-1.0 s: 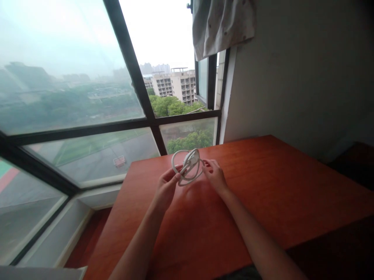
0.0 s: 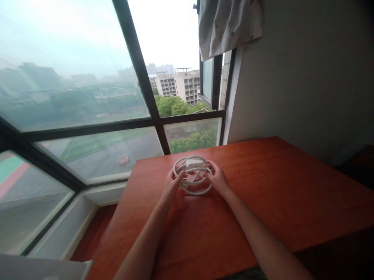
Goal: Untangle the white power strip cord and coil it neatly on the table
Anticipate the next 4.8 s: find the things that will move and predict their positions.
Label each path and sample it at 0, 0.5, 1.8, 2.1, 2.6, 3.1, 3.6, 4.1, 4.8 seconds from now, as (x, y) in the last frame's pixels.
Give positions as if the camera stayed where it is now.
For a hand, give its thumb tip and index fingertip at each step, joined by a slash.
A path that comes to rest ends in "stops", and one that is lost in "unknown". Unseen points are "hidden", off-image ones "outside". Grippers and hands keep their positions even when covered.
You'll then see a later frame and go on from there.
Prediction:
white power strip with cord: (193, 171) (193, 172) (194, 173) (195, 172) (193, 172) (195, 172) (194, 172) (195, 173) (204, 175)
left hand: (185, 172)/(184, 167) (188, 175)/(188, 173) (191, 175)/(192, 172) (192, 176)/(192, 171) (191, 176)/(190, 170) (189, 177)/(187, 166) (187, 182)/(185, 165) (185, 180)/(183, 166) (192, 183)/(190, 169)
right hand: (205, 172)/(204, 162) (206, 172)/(203, 160) (210, 167)/(206, 165) (209, 167)/(207, 165) (210, 166)/(208, 165) (235, 159)/(232, 157) (233, 165)/(231, 162) (213, 170)/(209, 166) (226, 170)/(225, 169)

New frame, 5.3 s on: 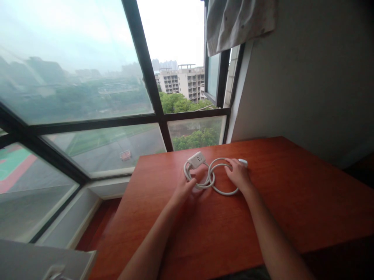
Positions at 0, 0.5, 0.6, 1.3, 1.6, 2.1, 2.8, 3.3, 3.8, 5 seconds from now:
left hand: (197, 179)/(194, 165) (208, 184)/(201, 162) (209, 184)/(200, 161) (197, 175)/(194, 161) (195, 173)/(194, 172) (178, 167)/(180, 167) (175, 171)/(171, 181) (172, 171)/(165, 175) (213, 190)/(213, 179) (208, 181)/(209, 173)
right hand: (226, 166)/(223, 160) (205, 171)/(214, 154) (205, 171)/(214, 154) (200, 186)/(201, 162) (215, 165)/(211, 156) (231, 157)/(227, 154) (232, 158)/(230, 154) (239, 162)/(240, 159) (230, 161)/(231, 157) (225, 165)/(225, 157)

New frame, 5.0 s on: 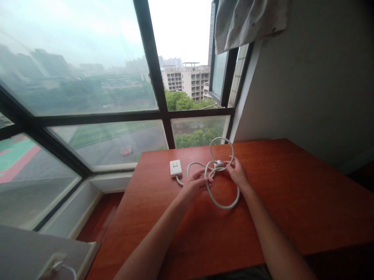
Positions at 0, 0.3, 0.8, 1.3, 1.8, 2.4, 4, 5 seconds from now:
white power strip with cord: (210, 171) (210, 170) (212, 169) (213, 167) (210, 163) (210, 165) (208, 173) (210, 180)
left hand: (210, 179)/(211, 171) (211, 182)/(213, 168) (237, 206)/(239, 192) (227, 183)/(231, 179) (225, 169)/(230, 167) (224, 172)/(223, 164) (136, 166)/(141, 156) (176, 173)/(179, 171)
right hand: (227, 165)/(227, 156) (227, 165)/(226, 160) (244, 165)/(237, 165) (243, 169)/(239, 166) (231, 167)/(230, 172) (244, 169)/(237, 167) (240, 168)/(239, 168) (234, 175)/(231, 175)

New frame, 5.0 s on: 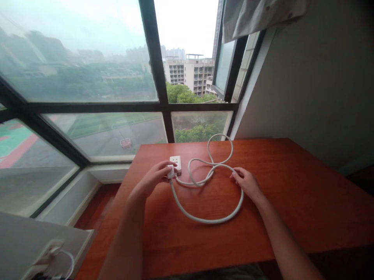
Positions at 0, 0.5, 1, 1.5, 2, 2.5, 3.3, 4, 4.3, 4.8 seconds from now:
white power strip with cord: (208, 176) (208, 176) (208, 177) (207, 177) (209, 176) (209, 178) (200, 181) (201, 184) stops
left hand: (174, 168)/(177, 166) (169, 173)/(173, 175) (167, 175)/(171, 176) (170, 168)/(170, 166) (190, 175)/(191, 161) (187, 174)/(193, 160) (178, 167)/(182, 157) (177, 166)/(181, 157) (177, 166)/(181, 157) (179, 164)/(182, 154)
right hand: (233, 173)/(230, 172) (233, 173)/(231, 172) (234, 174)/(231, 173) (235, 174)/(232, 171) (195, 179)/(191, 179) (188, 183)/(189, 188) (207, 189)/(204, 192) (217, 203)/(211, 205) (219, 203)/(212, 206) (222, 200)/(218, 206)

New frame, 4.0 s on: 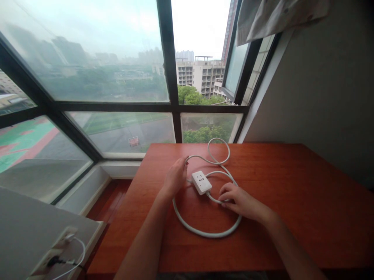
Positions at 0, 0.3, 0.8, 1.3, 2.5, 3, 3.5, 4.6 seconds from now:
white power strip with cord: (209, 185) (209, 186) (208, 186) (207, 187) (215, 181) (220, 185) (224, 185) (215, 184)
left hand: (186, 166)/(189, 157) (186, 166)/(190, 157) (188, 164)/(191, 154) (189, 161)/(190, 151) (236, 196)/(244, 177) (212, 207)/(210, 202) (196, 172)/(198, 174) (202, 176)/(210, 176)
right hand: (224, 205)/(218, 207) (226, 205)/(219, 208) (229, 202)/(225, 208) (226, 201)/(222, 208) (241, 167)/(235, 166) (261, 175)/(253, 168) (268, 193)/(264, 185) (224, 174)/(220, 162)

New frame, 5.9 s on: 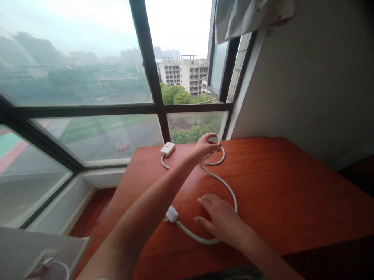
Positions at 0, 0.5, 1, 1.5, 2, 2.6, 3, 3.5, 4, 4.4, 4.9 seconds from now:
white power strip with cord: (205, 173) (207, 172) (208, 171) (210, 168) (209, 163) (209, 162) (208, 164) stops
left hand: (223, 146)/(220, 137) (225, 148)/(227, 143) (208, 167)/(212, 165) (185, 236)/(188, 220) (183, 194)/(184, 194) (205, 185)/(206, 185) (205, 175)/(210, 179) (211, 185)/(212, 188) (205, 188)/(207, 189) (203, 187)/(207, 186) (194, 169)/(196, 167)
right hand: (199, 217)/(197, 202) (222, 161)/(220, 157) (225, 155)/(225, 152) (237, 151)/(238, 149) (246, 157)/(242, 150) (235, 173)/(232, 168) (233, 173)/(233, 162) (234, 173)/(233, 165) (230, 168)/(229, 156) (229, 163)/(230, 159) (234, 159)/(226, 155)

